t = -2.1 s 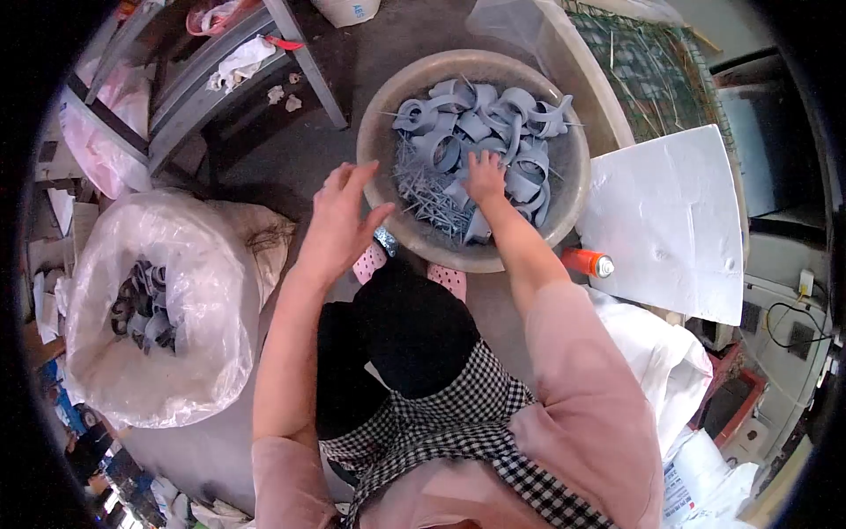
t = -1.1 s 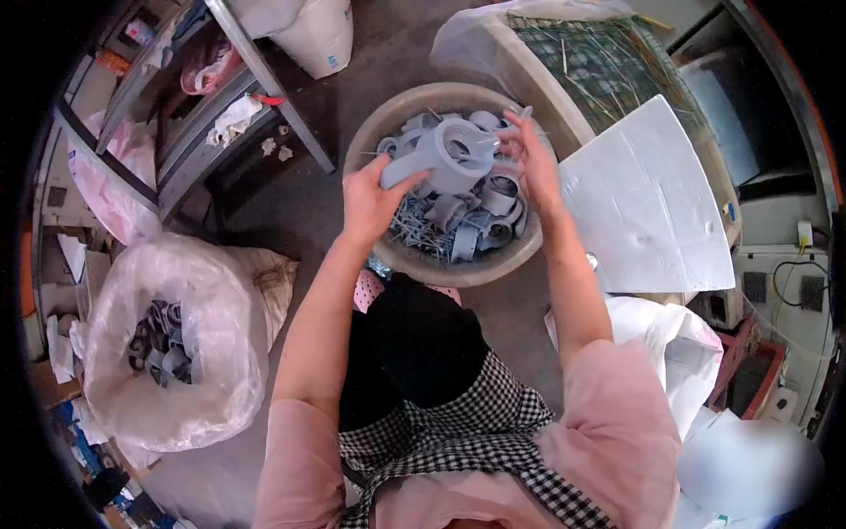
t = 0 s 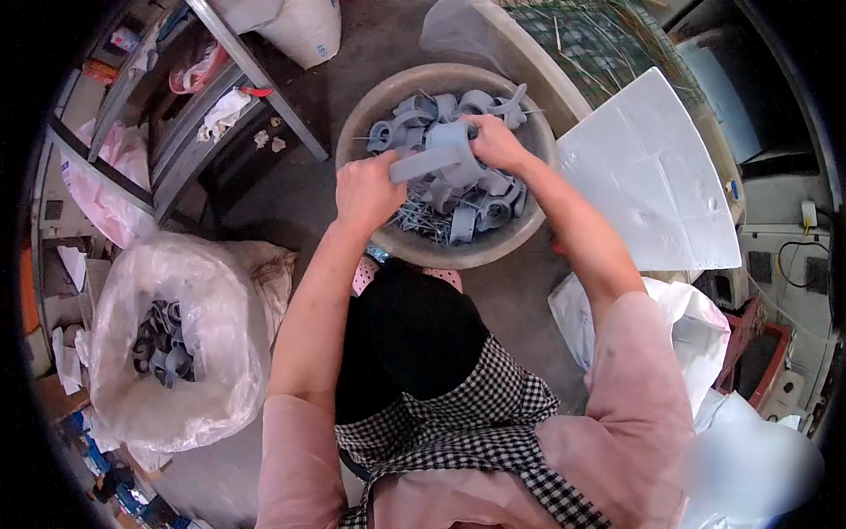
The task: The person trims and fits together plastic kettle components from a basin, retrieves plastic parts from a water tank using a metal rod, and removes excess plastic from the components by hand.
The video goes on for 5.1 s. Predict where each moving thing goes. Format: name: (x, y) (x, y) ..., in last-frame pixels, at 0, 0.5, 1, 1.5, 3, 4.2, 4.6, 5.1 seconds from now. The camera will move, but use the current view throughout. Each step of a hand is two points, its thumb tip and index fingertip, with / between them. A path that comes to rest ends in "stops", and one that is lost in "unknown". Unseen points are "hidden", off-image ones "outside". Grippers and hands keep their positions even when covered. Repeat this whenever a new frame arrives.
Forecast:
grey plastic kettle top with handle: (447, 153) (452, 157) (438, 151) (439, 153) (404, 148) (178, 185) (158, 190) (178, 185)
small red trimming knife: (258, 91) (258, 91) (258, 91) (258, 91) (258, 91) (236, 93) (238, 103) (240, 95)
left hand: (401, 173)/(398, 159) (413, 159)/(399, 168) (385, 163)/(381, 156) (374, 160)/(369, 177) (359, 175)/(354, 173) (179, 226)/(192, 240) (165, 236)/(180, 247) (175, 230)/(188, 242)
right hand: (457, 144)/(453, 129) (463, 144)/(454, 127) (473, 128)/(458, 105) (488, 82)/(459, 80) (492, 126)/(465, 104) (259, 99)/(257, 90) (287, 104)/(287, 84) (244, 100)/(255, 92)

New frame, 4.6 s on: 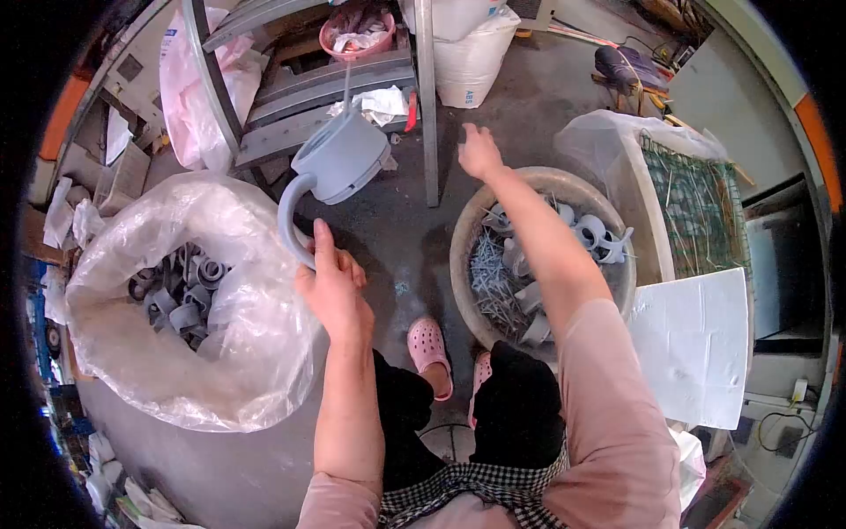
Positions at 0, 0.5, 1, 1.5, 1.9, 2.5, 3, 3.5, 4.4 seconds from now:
grey plastic kettle top with handle: (337, 159) (342, 164) (426, 170) (622, 275) (636, 279) (633, 281) (618, 255) (636, 298) (635, 298)
small red trimming knife: (411, 111) (408, 101) (495, 191) (548, 235) (587, 272) (635, 324) (620, 307) hidden hidden
left hand: (317, 221)/(330, 248) (317, 215)/(328, 241) (373, 216)/(373, 247) (571, 285)/(548, 319) (592, 288)/(578, 316) (593, 293)/(571, 322) (579, 284)/(563, 315) (596, 303)/(576, 327) (593, 305)/(576, 327)
right hand: (461, 147)/(468, 127) (408, 108)/(421, 108) (500, 215)/(493, 216) (613, 307)/(618, 292) (626, 317)/(625, 312) (629, 319)/(625, 313) (618, 321)/(611, 320) (619, 323)/(618, 315) (634, 330)/(630, 320)

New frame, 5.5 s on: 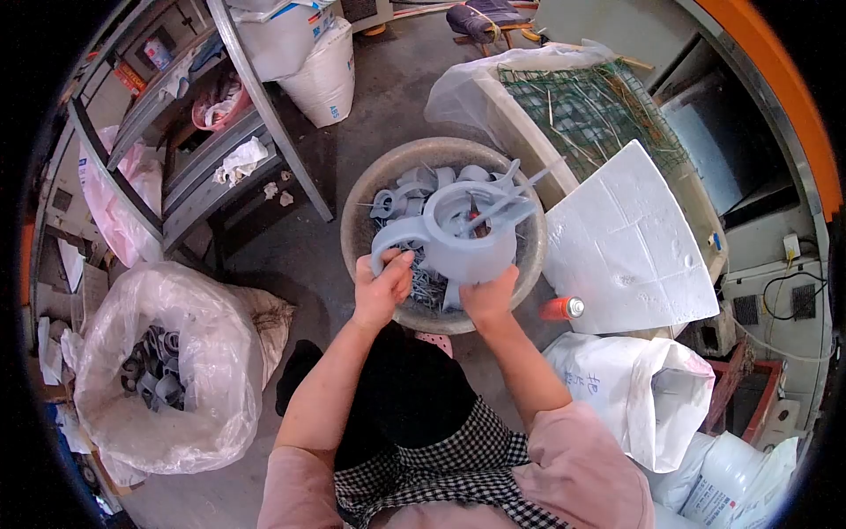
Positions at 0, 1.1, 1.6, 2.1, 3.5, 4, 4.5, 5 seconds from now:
grey plastic kettle top with handle: (463, 231) (439, 226) (434, 220) (455, 223) (447, 222) (456, 230) (449, 230) (337, 244)
small red trimming knife: (476, 225) hidden (435, 265) (456, 254) hidden (454, 227) (444, 273) (475, 265)
left hand: (408, 253)/(393, 280) (402, 256)/(389, 270) (401, 257)/(385, 272) (417, 250)/(409, 253) (415, 251)/(409, 253) (417, 250)/(414, 256) (413, 243)/(411, 256) (334, 213)/(357, 210)
right hand: (464, 257)/(467, 247) (455, 241)/(456, 241) (440, 246)/(434, 265) (463, 238)/(454, 247) (469, 260)/(466, 255) (457, 259)/(453, 242) (452, 255)/(447, 254) (434, 262)/(444, 258)

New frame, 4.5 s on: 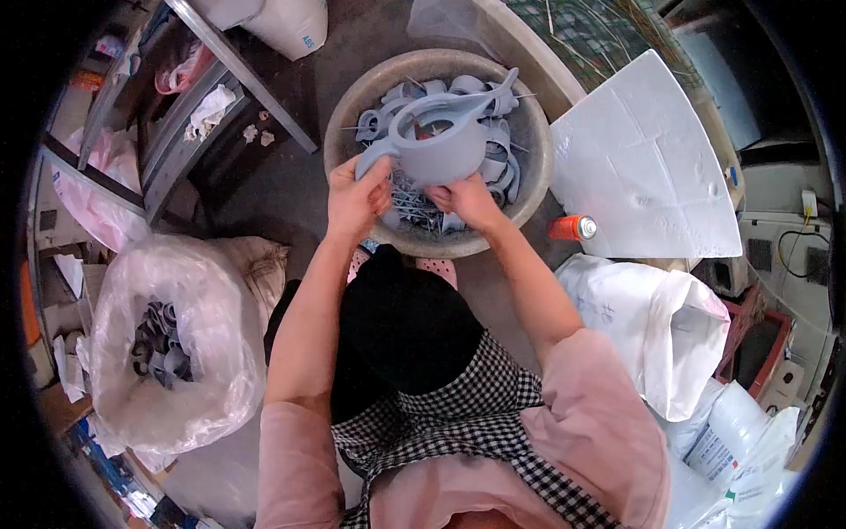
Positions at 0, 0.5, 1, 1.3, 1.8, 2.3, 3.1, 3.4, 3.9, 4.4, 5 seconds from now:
grey plastic kettle top with handle: (434, 140) (303, 175) (334, 140) (320, 120) (340, 113) (351, 102) (355, 103) (360, 101) (356, 96) (352, 93) (365, 97)
grey plastic kettle top with handle: hidden (431, 170) (472, 147) (466, 139) (421, 111) (433, 117) (430, 118) (433, 122) (433, 123) (430, 121) (439, 130)
small red trimming knife: (434, 192) (470, 181) (503, 173) (504, 166) (496, 120) hidden hidden hidden hidden hidden hidden
left hand: (391, 160)/(390, 175) (296, 140)/(323, 132) (393, 162)/(385, 138) (380, 160)/(389, 149) (327, 142)/(354, 168) (317, 145)/(353, 173) (313, 147)/(353, 176) (314, 148)/(354, 182) (312, 150)/(352, 182) (303, 150)/(347, 184) (311, 151)/(353, 188)
right hand: (441, 170)/(436, 169) (429, 181)/(439, 176) (511, 123)/(491, 121) (498, 106)/(477, 109) (482, 134)/(479, 142) (451, 153)/(451, 141) (438, 165)/(439, 158) (464, 155)/(465, 151) (471, 172)/(471, 164) (474, 164)/(475, 154) (456, 167)/(466, 140)

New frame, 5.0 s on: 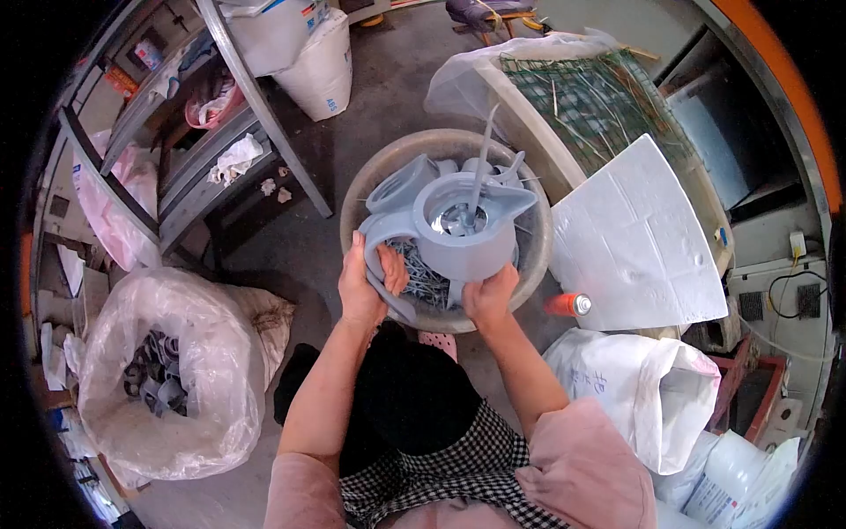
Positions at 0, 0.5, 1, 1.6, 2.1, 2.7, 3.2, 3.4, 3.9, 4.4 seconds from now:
grey plastic kettle top with handle: (400, 188) (404, 188) (400, 202) (400, 205) (391, 205) (394, 202) (369, 241) (378, 241) (343, 234) (242, 284)
grey plastic kettle top with handle: (461, 225) (469, 233) (456, 220) (451, 219) (445, 216) (451, 215) (440, 223) (428, 197) (399, 207) (448, 209)
small red trimming knife: hidden hidden hidden hidden (438, 259) (448, 247) (456, 237) (459, 234) hidden hidden
left hand: (349, 231)/(383, 270) (357, 233)/(387, 273) (370, 227)/(389, 265) (371, 226)/(387, 264) (365, 225)/(383, 260) (365, 225)/(385, 260) (390, 231)/(400, 253) (385, 227)/(405, 234) (400, 244)/(403, 221) (308, 259)/(325, 276)
right hand: (473, 257)/(483, 235) (472, 258)/(484, 237) (461, 252)/(457, 243) (447, 247)/(441, 251) (434, 245)/(426, 251) (443, 245)/(439, 250) (448, 256)/(449, 248) (461, 250)/(467, 236) (478, 282)/(494, 263) (463, 216)/(437, 237)

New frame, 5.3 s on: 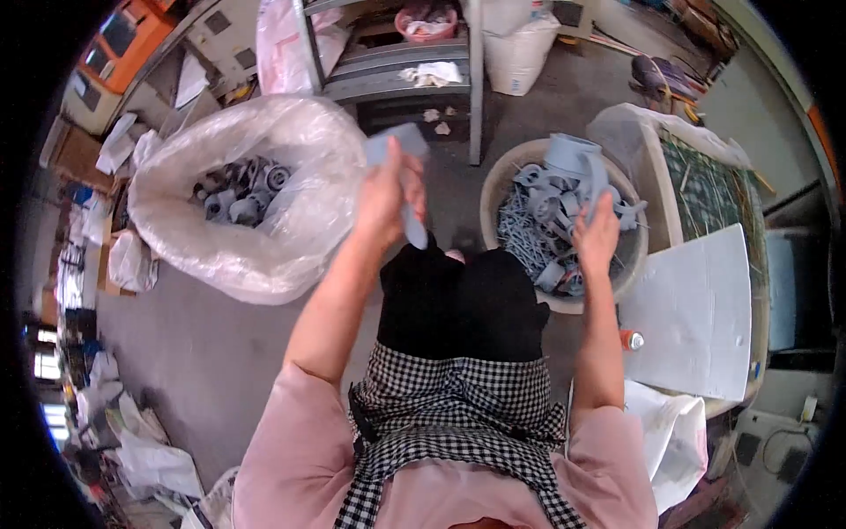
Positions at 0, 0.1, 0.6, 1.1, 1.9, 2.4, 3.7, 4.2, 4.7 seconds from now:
grey plastic kettle top with handle: (398, 156) (318, 149) hidden hidden hidden hidden hidden hidden hidden
grey plastic kettle top with handle: (575, 160) (581, 167) (708, 225) (780, 349) (728, 325) (728, 325) hidden hidden hidden
white foam board: (690, 315) (690, 315) (690, 315) (681, 312) (652, 305) (657, 301) stops
long metal rod: hidden hidden hidden (745, 331) (710, 334) (747, 377) (747, 418) (751, 469) (751, 467)
left hand: (391, 138)/(417, 168) (320, 130)/(337, 152) (487, 135)/(475, 111) (733, 313)/(745, 314) (708, 324)/(715, 324) (704, 322)/(709, 322) stops
right hand: (605, 195)/(582, 214) (613, 200)/(589, 219) (697, 266)/(702, 261) (769, 353)/(772, 355) (697, 373)/(702, 372) (738, 412)/(739, 411) (739, 448)/(738, 448) (742, 483)/(741, 488) (743, 479)/(743, 483)

